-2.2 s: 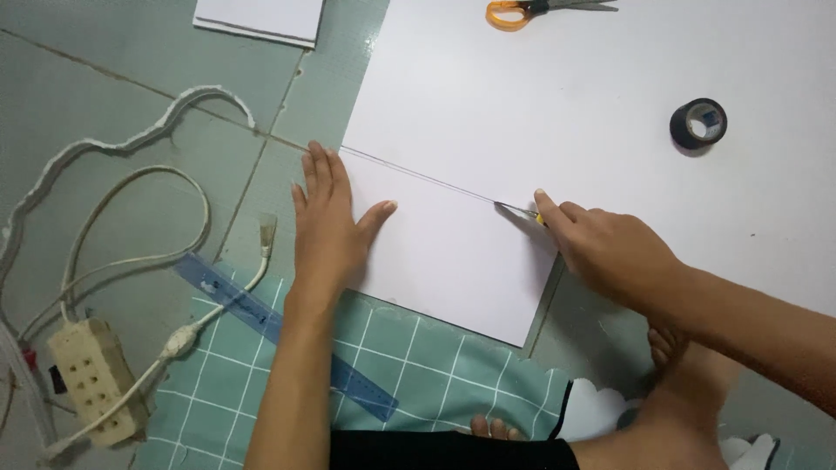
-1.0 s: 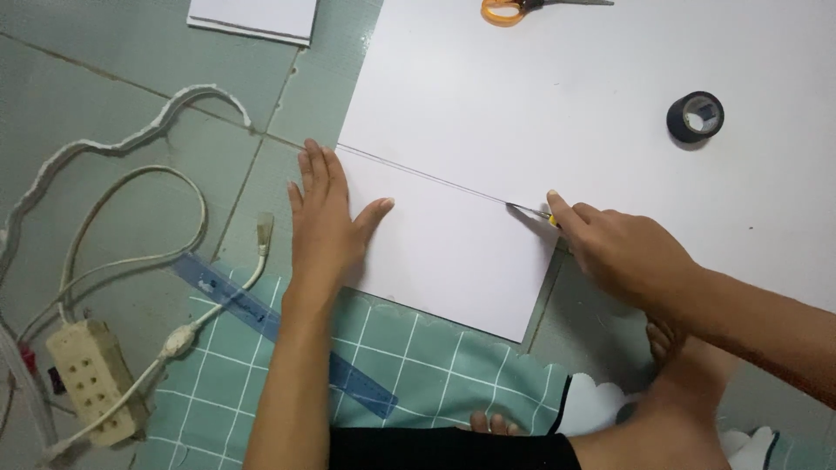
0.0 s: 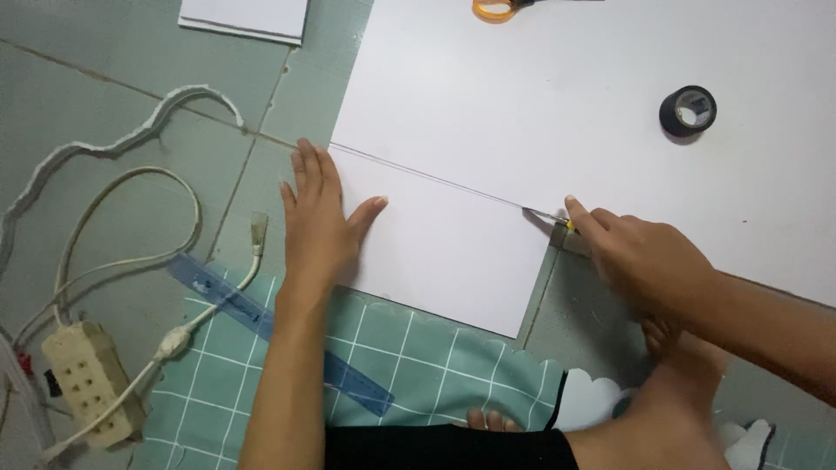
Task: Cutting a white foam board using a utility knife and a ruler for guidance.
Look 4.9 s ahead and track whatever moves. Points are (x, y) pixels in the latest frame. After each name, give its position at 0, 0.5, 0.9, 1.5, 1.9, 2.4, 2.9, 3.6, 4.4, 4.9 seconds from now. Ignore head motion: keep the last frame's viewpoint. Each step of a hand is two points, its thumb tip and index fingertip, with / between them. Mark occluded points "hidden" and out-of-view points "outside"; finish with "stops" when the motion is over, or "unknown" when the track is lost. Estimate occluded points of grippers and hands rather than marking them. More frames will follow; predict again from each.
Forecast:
yellow and black utility knife: (571, 225) (582, 230) (594, 235) (599, 235) (599, 235) (602, 235) (615, 241) (591, 234) (590, 232) (379, 157)
large white foam board: (566, 129) (566, 129) (566, 129) (566, 129) (566, 129) (566, 129) (566, 129) (565, 126) (566, 123) (539, 136)
left hand: (383, 198)/(316, 149) (381, 201)/(316, 149) (379, 199)/(316, 148) (383, 199)/(317, 149) (383, 198)/(318, 147) (383, 197)/(317, 145) (383, 200)/(319, 146) (351, 173)/(319, 127) (346, 165)/(312, 117) (359, 193)/(293, 144)
right hand: (599, 244)/(573, 200) (605, 249)/(583, 205) (617, 258)/(595, 212) (618, 261)/(602, 213) (622, 262)/(605, 211) (625, 262)/(607, 212) (629, 265)/(615, 221) (561, 234)/(576, 262) (560, 236)/(575, 262) (369, 172)/(353, 139)

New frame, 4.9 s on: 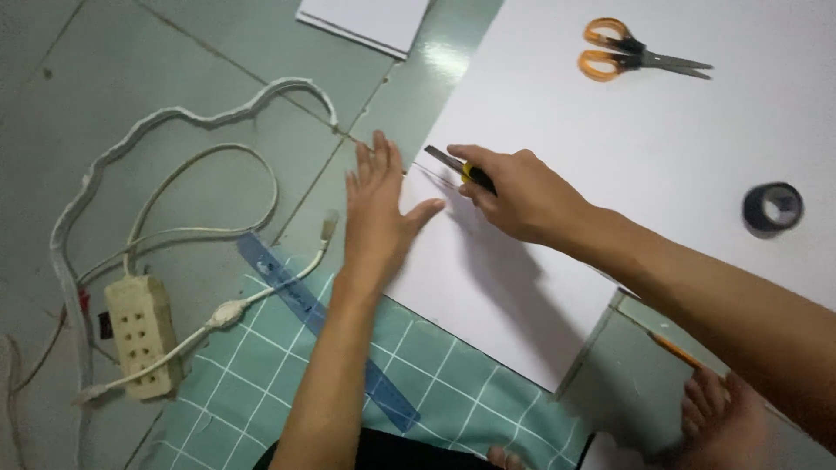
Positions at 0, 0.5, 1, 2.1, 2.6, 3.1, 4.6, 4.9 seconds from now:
yellow and black utility knife: (475, 175) (453, 181) (451, 182) (440, 174) (443, 173) (458, 173) (469, 177) (471, 178)
right hand: (465, 188)/(452, 152) (453, 186)/(429, 156) (456, 188)/(428, 160) (462, 182)/(423, 144) (471, 186)/(434, 150) (458, 193)/(436, 150) (467, 193)/(441, 153) (471, 196)/(443, 154)

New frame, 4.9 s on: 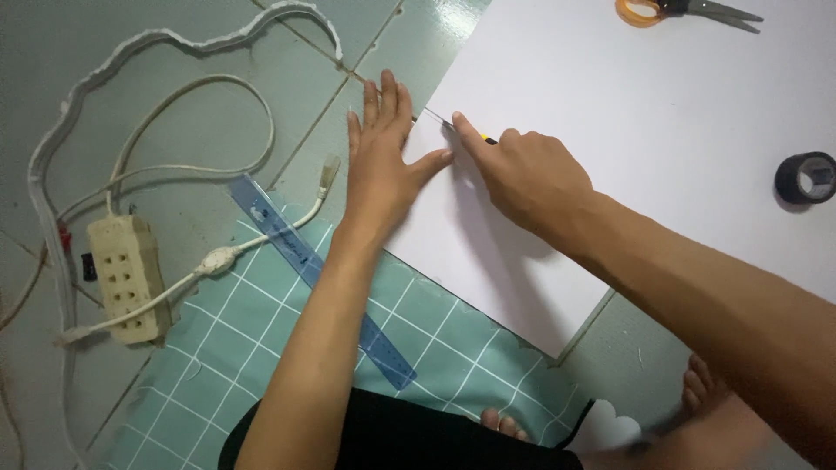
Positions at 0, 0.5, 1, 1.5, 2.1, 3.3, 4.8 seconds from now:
yellow and black utility knife: (487, 140) (494, 142) (503, 149) (510, 152) (532, 164) (555, 183) (572, 194)
right hand: (486, 159)/(459, 112) (492, 164)/(467, 118) (499, 166)/(473, 121) (510, 169)/(480, 126) (525, 181)/(501, 138) (546, 200)/(526, 155) (567, 214)/(544, 167)

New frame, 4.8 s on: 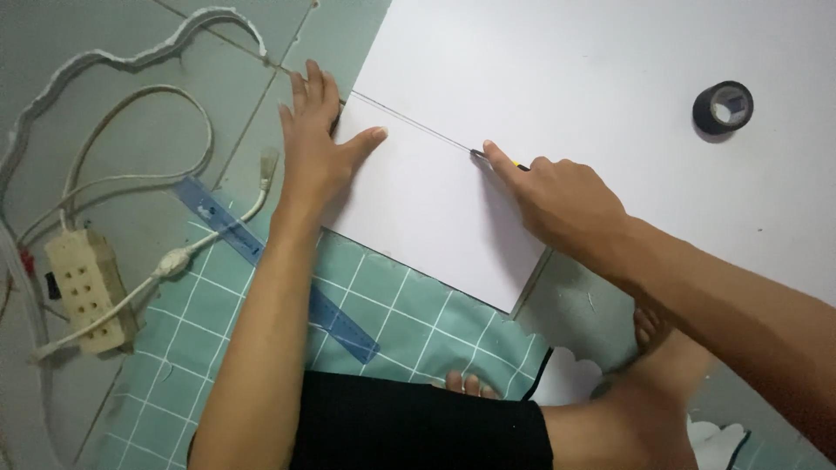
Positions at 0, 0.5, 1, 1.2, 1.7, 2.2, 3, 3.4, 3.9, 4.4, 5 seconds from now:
yellow and black utility knife: (519, 166) (531, 173) (550, 186) (556, 188) (574, 200) (594, 213) (599, 218) (599, 218) (600, 217) (602, 251) (622, 245)
large white foam board: (590, 115) (590, 115) (590, 115) (590, 115) (590, 115) (590, 115) (590, 115) (590, 115) (590, 115) (589, 91) (586, 79)
left hand: (384, 136)/(328, 74) (379, 135)/(325, 73) (380, 138)/(325, 73) (379, 136)/(325, 72) (372, 135)/(320, 72) (365, 133)/(317, 70) (367, 135)/(318, 75) (376, 137)/(321, 80) (377, 115)/(333, 76) (358, 103)/(339, 67) (358, 76)/(324, 12)
right hand: (517, 186)/(489, 142) (532, 194)/(500, 148) (547, 207)/(520, 161) (555, 206)/(527, 163) (576, 218)/(544, 173) (592, 234)/(566, 187) (601, 245)/(574, 190) (602, 243)/(576, 193) (598, 236)/(590, 185) (586, 198)/(583, 193) (631, 194)/(633, 183)

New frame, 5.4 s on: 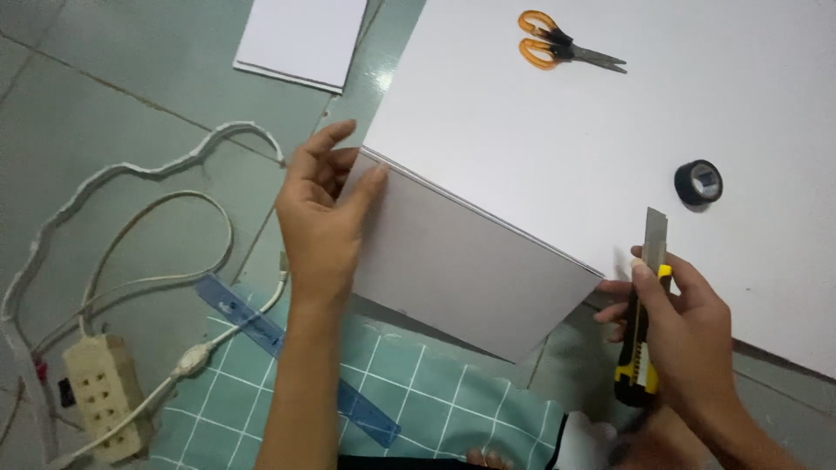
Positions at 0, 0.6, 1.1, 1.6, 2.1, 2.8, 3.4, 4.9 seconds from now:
yellow and black utility knife: (644, 313) (656, 322) (463, 227) (390, 209) (387, 209) (383, 208) (378, 205) (400, 199)
large white foam board: (589, 171) (596, 170) (552, 188) stops
left hand: (384, 176)/(352, 123) (381, 189)/(350, 130) (367, 232)/(321, 189) (374, 243)/(322, 187) (372, 242)/(321, 184) (373, 239)/(320, 182) stops
right hand: (640, 269)/(634, 253) (657, 281)/(648, 258) (444, 233)/(436, 211) (384, 214)/(373, 192) (386, 211)/(365, 189) (384, 211)/(365, 187) (388, 205)/(359, 181) (416, 213)/(382, 187)

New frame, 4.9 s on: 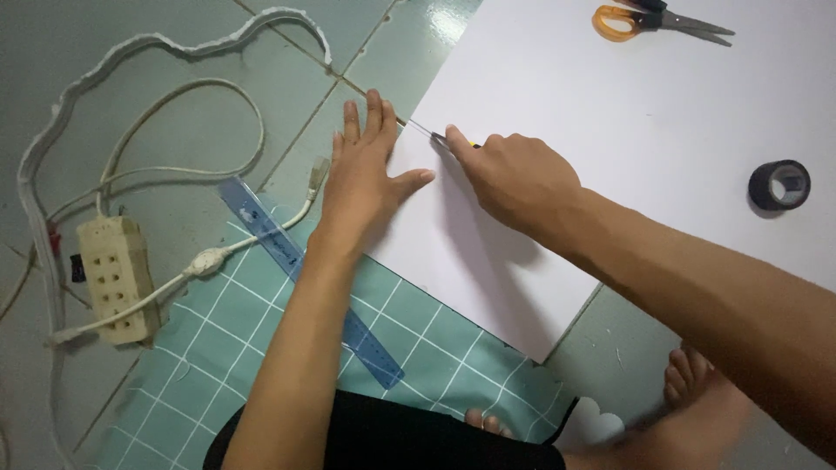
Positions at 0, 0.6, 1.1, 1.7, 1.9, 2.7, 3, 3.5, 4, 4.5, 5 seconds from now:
yellow and black utility knife: (472, 148) (504, 164) (526, 181) (549, 197) (561, 207) (597, 234) (610, 243) (631, 263) (639, 269) (648, 265) (657, 299)
large white foam board: (643, 166) (643, 166) (643, 166) (643, 166) (643, 166) (643, 166) (643, 166) (643, 166) (643, 166) (643, 166) (659, 143)
left hand: (434, 179)/(387, 106) (433, 177)/(388, 105) (423, 173)/(385, 102) (423, 176)/(387, 105) (419, 174)/(386, 103) (425, 172)/(381, 106) (428, 173)/(383, 110) (426, 170)/(382, 108) (426, 174)/(382, 109) (437, 144)/(384, 101) (442, 113)/(413, 81)
right hand: (486, 165)/(454, 131) (515, 183)/(476, 144) (519, 197)/(504, 161) (547, 214)/(527, 175) (557, 222)/(538, 182) (603, 257)/(569, 209) (613, 262)/(576, 220) (633, 282)/(603, 238) (649, 294)/(614, 244) (653, 285)/(645, 234) (649, 244)/(655, 247)

